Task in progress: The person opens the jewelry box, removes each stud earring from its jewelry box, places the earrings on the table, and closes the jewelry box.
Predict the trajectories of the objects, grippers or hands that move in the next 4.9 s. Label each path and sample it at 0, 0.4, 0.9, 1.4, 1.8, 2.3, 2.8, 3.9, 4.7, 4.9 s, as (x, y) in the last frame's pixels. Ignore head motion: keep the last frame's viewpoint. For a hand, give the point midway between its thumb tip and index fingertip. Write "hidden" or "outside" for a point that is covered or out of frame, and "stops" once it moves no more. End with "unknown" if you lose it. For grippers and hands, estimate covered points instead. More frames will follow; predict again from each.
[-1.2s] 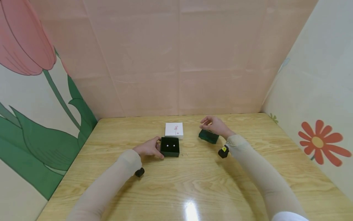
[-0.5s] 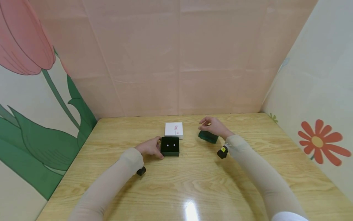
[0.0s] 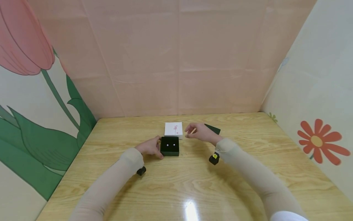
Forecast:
pearl stud earring: (174, 145) (174, 145) (174, 145) (174, 145) (174, 145) (174, 145) (174, 145) (181, 135) (184, 145) (184, 146)
right hand: (192, 134) (183, 142) (181, 144) (181, 146) (181, 146) (180, 146) (180, 146) (188, 136) (192, 145) (192, 146)

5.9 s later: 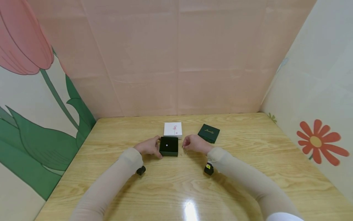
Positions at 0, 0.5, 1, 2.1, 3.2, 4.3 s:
right hand: (191, 148) (191, 148) (190, 148) (181, 138) (172, 146) (173, 146)

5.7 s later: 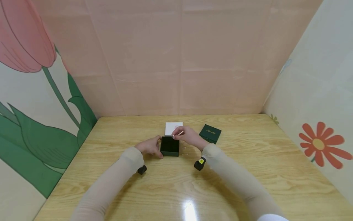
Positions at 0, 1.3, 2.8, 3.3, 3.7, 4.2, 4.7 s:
pearl stud earring: (173, 136) (187, 143) stops
right hand: (179, 137) (194, 144) (194, 146) (194, 146) (194, 146) (195, 142) (197, 136)

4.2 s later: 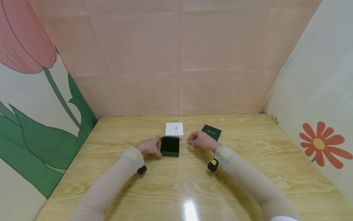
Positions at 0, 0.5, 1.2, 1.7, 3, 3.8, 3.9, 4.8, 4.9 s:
dark green jewelry box base: (170, 147) (170, 147) (170, 147) (169, 147) (178, 130) stops
dark green jewelry box lid: (212, 133) (212, 133) (212, 133) (212, 133) (212, 133) (212, 133) (212, 133) (205, 137) (203, 136)
left hand: (170, 148) (170, 148) (170, 147) (169, 147) (177, 131) stops
right hand: (195, 142) (197, 136) (198, 137) (198, 138) (199, 138) (206, 130) (208, 131) (210, 136) (209, 135)

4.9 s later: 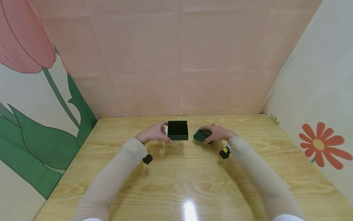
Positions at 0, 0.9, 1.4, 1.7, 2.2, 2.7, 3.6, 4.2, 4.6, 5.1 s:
dark green jewelry box base: (178, 131) (179, 131) (179, 134) (180, 136) (179, 136) (180, 136) (181, 136) (185, 134) (191, 132) (195, 133)
dark green jewelry box lid: (203, 136) (184, 110) (179, 121) (179, 125) (179, 128) (179, 128) (180, 127) (184, 125) (192, 123) (196, 125)
left hand: (177, 131) (178, 132) (179, 131) (179, 131) (179, 131) (179, 132) (182, 126) (187, 124) (192, 122) (195, 124)
right hand: (208, 135) (189, 112) (184, 123) (184, 127) (184, 129) (184, 130) (185, 129) (191, 127) (197, 125) (200, 126)

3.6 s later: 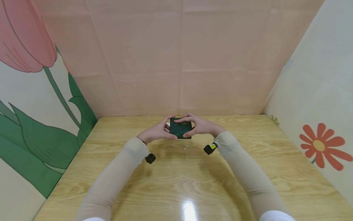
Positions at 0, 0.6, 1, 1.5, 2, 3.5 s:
dark green jewelry box base: (181, 136) (185, 134) (192, 132) (195, 133) (196, 135) (197, 138)
dark green jewelry box lid: (181, 127) (185, 126) (192, 123) (195, 125) (196, 127) (197, 131)
left hand: (183, 126) (187, 124) (192, 122) (196, 124) (198, 129) (202, 133)
right hand: (186, 129) (191, 128) (197, 126) (201, 127) (202, 128) (203, 131)

